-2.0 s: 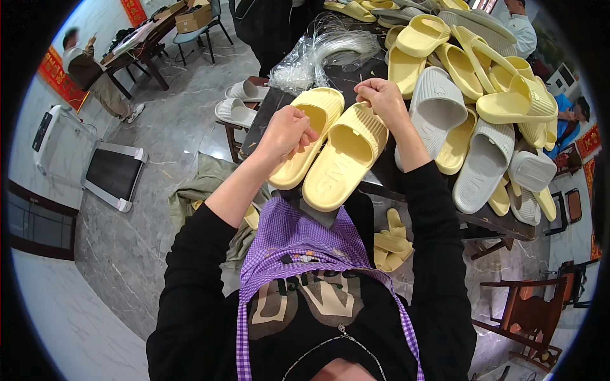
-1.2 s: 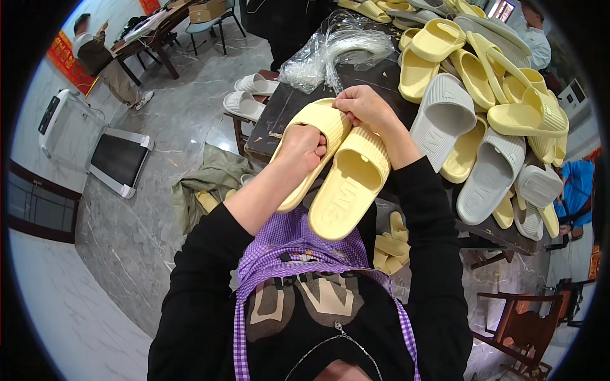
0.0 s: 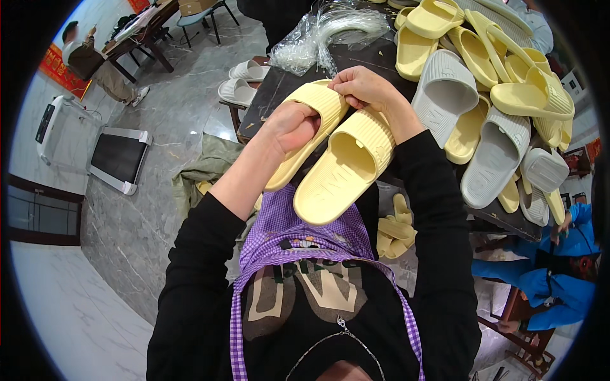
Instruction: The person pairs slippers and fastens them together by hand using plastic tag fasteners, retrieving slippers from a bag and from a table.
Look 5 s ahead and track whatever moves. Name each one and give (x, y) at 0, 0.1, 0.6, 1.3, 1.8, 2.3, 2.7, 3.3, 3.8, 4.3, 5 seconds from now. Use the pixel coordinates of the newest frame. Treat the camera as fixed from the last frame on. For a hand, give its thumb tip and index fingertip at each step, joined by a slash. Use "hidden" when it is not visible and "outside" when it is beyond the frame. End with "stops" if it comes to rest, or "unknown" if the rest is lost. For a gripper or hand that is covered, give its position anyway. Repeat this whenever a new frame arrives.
yellow slipper: (307, 133) (306, 134) (300, 144) (302, 125) (305, 121) (308, 117) (306, 118) (301, 118) (292, 126) (304, 132) (305, 135)
yellow slipper: (344, 167) (345, 167) (345, 169) (345, 169) (343, 170) (344, 169) (342, 170) (335, 165) (339, 148) (346, 153) (351, 156)
clear plastic tag fastener: (330, 87) (330, 87) (330, 89) (332, 90) (332, 89) (331, 87) (332, 88) (330, 70) (329, 53) (342, 68) (350, 73)
left hand: (321, 102)/(330, 89) (321, 103)/(330, 90) (307, 119)/(318, 115) (315, 152)/(313, 145) (300, 144)/(299, 142) (309, 115)/(312, 113) (317, 108)/(319, 107) (314, 107)/(316, 106) (330, 65)/(330, 59) (332, 74)/(331, 75) (342, 76)/(345, 79)
right hand: (332, 88)/(330, 92) (333, 88)/(331, 92) (333, 92)/(331, 95) (335, 92)/(333, 96) (336, 91)/(332, 95) (335, 92)/(332, 94) (332, 100)/(323, 99) (335, 101)/(335, 107) (339, 56)/(338, 55) (354, 69)/(352, 65) (359, 73)/(359, 68)

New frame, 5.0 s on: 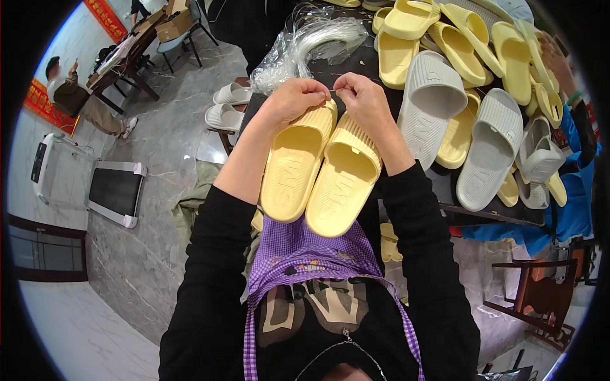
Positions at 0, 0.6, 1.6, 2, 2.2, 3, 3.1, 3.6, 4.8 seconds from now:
yellow slipper: (295, 162) (296, 163) (296, 163) (296, 165) (302, 154) (306, 135) (338, 94) hidden hidden
yellow slipper: (344, 177) (345, 178) (344, 180) (342, 182) (350, 171) (370, 153) (409, 121) hidden hidden
left hand: (325, 96)/(329, 98) (327, 97)/(331, 100) (328, 96)/(328, 95) (327, 98)/(328, 97) (323, 88)/(324, 88) (276, 188)/(274, 153) (303, 148)/(302, 106) (388, 71)/(400, 64) (239, 228)/(242, 230)
right hand: (343, 90)/(342, 85) (341, 92)/(338, 89) (337, 95)/(338, 93) (336, 94)/(338, 92) (353, 88)/(352, 84) (362, 206)/(357, 192) (401, 175)/(396, 163) (495, 88)/(481, 82) (284, 210)/(283, 211)

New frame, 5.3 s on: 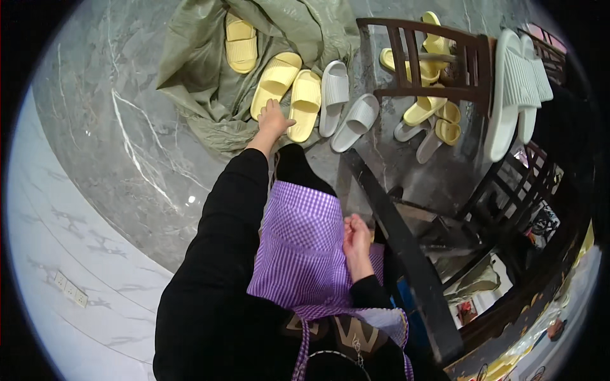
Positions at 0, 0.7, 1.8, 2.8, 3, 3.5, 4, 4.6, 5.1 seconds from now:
yellow ribbed slipper: (275, 84) (239, 98) (310, 376) outside outside (220, 259) (302, 130) (325, 159) (366, 160)
yellow ribbed slipper: (304, 105) (257, 98) (386, 373) outside (369, 376) (280, 246) (331, 161) (359, 180) (398, 199)
green woven sack: (250, 71) (250, 71) (250, 71) (250, 71) (250, 71) (250, 71) (250, 71) (250, 71) (256, 48)
left hand: (292, 119)/(277, 103) (240, 98)/(251, 91) (334, 379)/(364, 361) outside outside (214, 249)/(235, 217) (311, 137)/(316, 126) (334, 161)/(337, 160) (381, 185)/(377, 180)
right hand: (354, 220)/(353, 214) (353, 225)/(350, 219) (394, 366)/(396, 362) (388, 357)/(389, 351) (363, 353)/(357, 342) (333, 270)/(329, 251) (341, 191)/(363, 170) (321, 77)/(325, 66) outside

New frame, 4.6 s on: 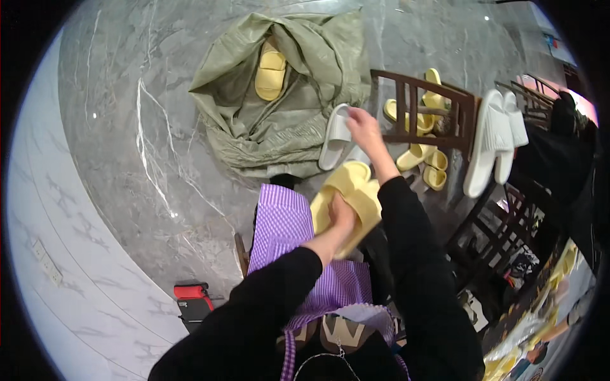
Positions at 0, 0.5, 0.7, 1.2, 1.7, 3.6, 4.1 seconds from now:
yellow ribbed slipper: (335, 189) (373, 201) (371, 199) (368, 209) (365, 202) hidden (342, 151)
yellow ribbed slipper: (360, 211) (395, 238) (395, 236) (388, 248) (387, 242) hidden (344, 180)
green woven sack: (281, 95) (298, 79) (304, 74) (294, 85) stops
light grey slipper: hidden (342, 67) (343, 68) (346, 71) (348, 73) (364, 257) (323, 206)
left hand: (342, 192)/(343, 192) (381, 216)/(378, 212) (378, 214)/(376, 208) (369, 223)/(372, 219) (370, 215)/(373, 212) (352, 298)/(360, 262) (332, 229)/(333, 213)
right hand: (347, 119)/(351, 110) (360, 32)/(362, 26) (380, 8)/(380, 6) (332, 81)/(333, 77) (350, 71)/(356, 58) (384, 271)/(373, 249) (349, 227)/(343, 209)

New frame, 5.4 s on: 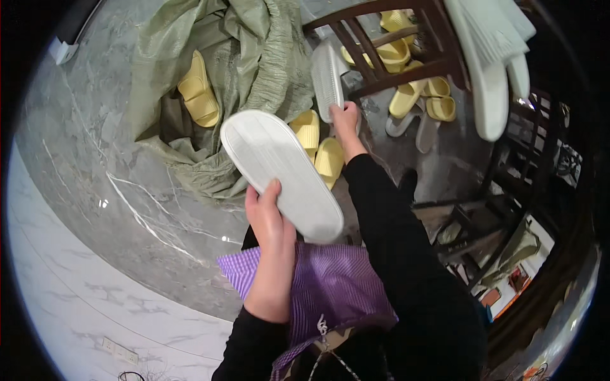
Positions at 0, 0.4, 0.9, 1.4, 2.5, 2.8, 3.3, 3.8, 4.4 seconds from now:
light grey slipper: (282, 176) (268, 181) outside (493, 362) (486, 374) stops
light grey slipper: (329, 81) (383, 218) outside (502, 375) (505, 360) stops
left hand: (275, 182)/(265, 173) (276, 236)/(229, 212) unknown
right hand: (331, 108)/(338, 106) (378, 261)/(389, 249) outside outside (339, 341)/(334, 340) (352, 338)/(349, 333) outside/(442, 378) unknown

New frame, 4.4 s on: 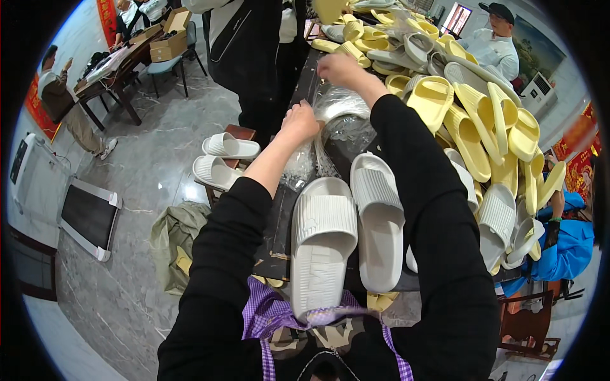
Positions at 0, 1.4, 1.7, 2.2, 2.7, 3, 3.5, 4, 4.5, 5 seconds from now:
clear plastic tag fastener: hidden (417, 280) (374, 291) (385, 271) (362, 280) (358, 282) (376, 248) (387, 224) (379, 212) (374, 172)
left hand: (322, 123)/(303, 106) (365, 198)/(370, 189) (380, 250)/(383, 245) (368, 232)/(370, 239) (325, 257)/(329, 264) (318, 275)/(324, 281) (364, 258)/(366, 260) (400, 237)/(402, 238) (382, 223)/(385, 226) (383, 196)/(386, 190)
right hand: (322, 73)/(321, 69) (428, 239)/(421, 240) (378, 264)/(372, 265) (421, 278)/(415, 269) (424, 253)/(420, 237) (406, 244)/(396, 241) (379, 227)/(376, 237) (375, 210)/(375, 216) (385, 203)/(387, 210) (376, 154)/(375, 154)

